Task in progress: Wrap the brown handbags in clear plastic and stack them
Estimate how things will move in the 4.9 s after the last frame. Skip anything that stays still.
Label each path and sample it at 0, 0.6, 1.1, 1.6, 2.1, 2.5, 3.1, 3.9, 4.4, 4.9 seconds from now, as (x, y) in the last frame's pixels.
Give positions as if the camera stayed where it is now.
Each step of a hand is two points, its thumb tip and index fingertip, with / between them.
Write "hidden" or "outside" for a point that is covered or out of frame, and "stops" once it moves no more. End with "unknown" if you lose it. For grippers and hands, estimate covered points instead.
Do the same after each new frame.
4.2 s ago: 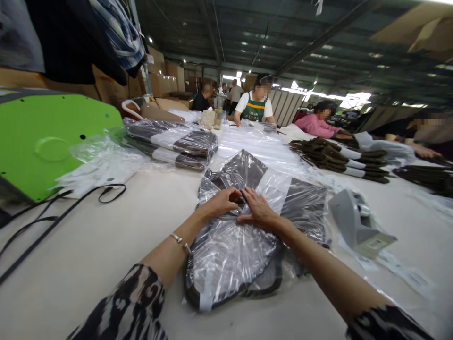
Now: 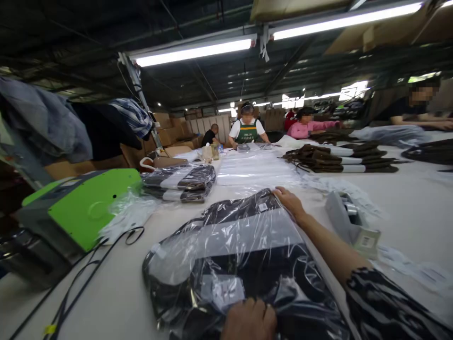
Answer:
bundle of brown handbags in clear plastic: (241, 264) (229, 257) (227, 257) (225, 245) (223, 247) (225, 245) (222, 245) (214, 248) (205, 252) (206, 250)
right hand: (280, 200)/(274, 193) (307, 279)/(295, 267) (308, 329)/(296, 295) (304, 292)/(300, 270) (296, 297)/(289, 291) (301, 302)/(292, 296) (295, 290)/(294, 290) (277, 284)/(289, 275) (270, 273)/(273, 284) (275, 294)/(279, 279)

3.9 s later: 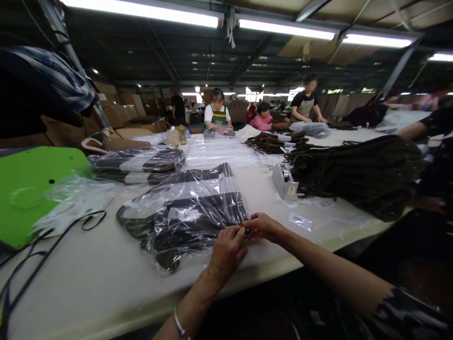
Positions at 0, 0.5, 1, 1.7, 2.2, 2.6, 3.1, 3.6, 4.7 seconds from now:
bundle of brown handbags in clear plastic: (190, 212) (182, 213) (183, 211) (185, 202) (181, 204) (180, 211) (184, 211) (182, 212) (176, 214)
left hand: (243, 246)/(246, 229) (233, 227)/(235, 225) (232, 233)/(237, 227) (225, 232)/(236, 227) (223, 231)/(236, 226) (227, 230)/(237, 227) (239, 228)/(241, 227) (238, 229)/(240, 228) (224, 227)/(227, 220)
right hand: (239, 224)/(247, 218) (234, 216)/(236, 223) (238, 228)/(240, 222) (290, 177)/(292, 181) (294, 178)/(297, 182) unknown

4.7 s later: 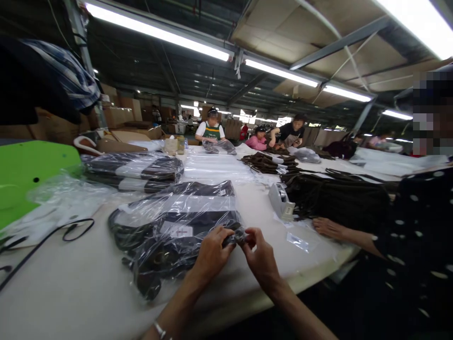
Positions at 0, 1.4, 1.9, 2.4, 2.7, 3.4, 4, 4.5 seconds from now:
bundle of brown handbags in clear plastic: (183, 227) (177, 257) (223, 261) (218, 224) (219, 226) (220, 224) (218, 223) (215, 225)
left hand: (231, 244)/(235, 237) outside/(76, 336) (105, 308)/(134, 289) (169, 221)/(174, 208) (238, 286)/(236, 269) (231, 272)/(234, 264) (233, 270)/(240, 268) (231, 304)/(243, 278)
right hand: (242, 240)/(246, 233) (231, 228)/(233, 225) (282, 265)/(276, 257) (251, 245)/(248, 244) (258, 286)/(254, 294) (249, 278)/(239, 279) (244, 272)/(240, 273) (242, 270)/(239, 272)

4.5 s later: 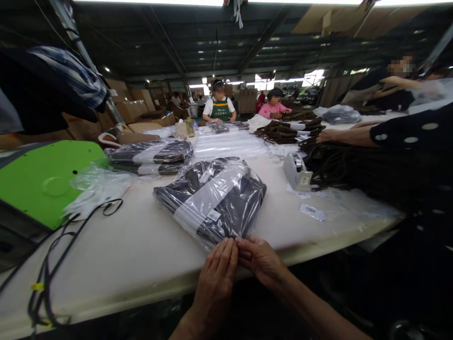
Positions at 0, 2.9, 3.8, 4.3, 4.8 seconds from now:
bundle of brown handbags in clear plastic: (212, 198) hidden (208, 196) (203, 194) (201, 197)
right hand: (237, 239)/(238, 240) (309, 188)/(314, 193) (237, 239)/(243, 243) (242, 252)/(239, 253) (244, 255)/(249, 244)

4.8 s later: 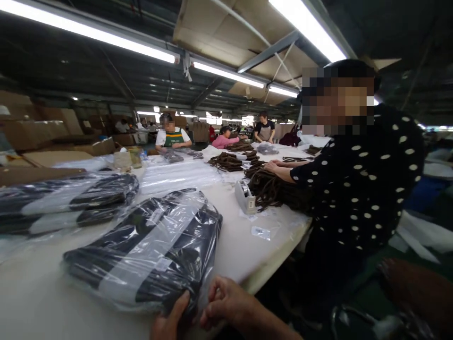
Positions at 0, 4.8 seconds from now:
bundle of brown handbags in clear plastic: (152, 250) (130, 180)
left hand: (196, 291)/(195, 300) (43, 185)/(43, 183)

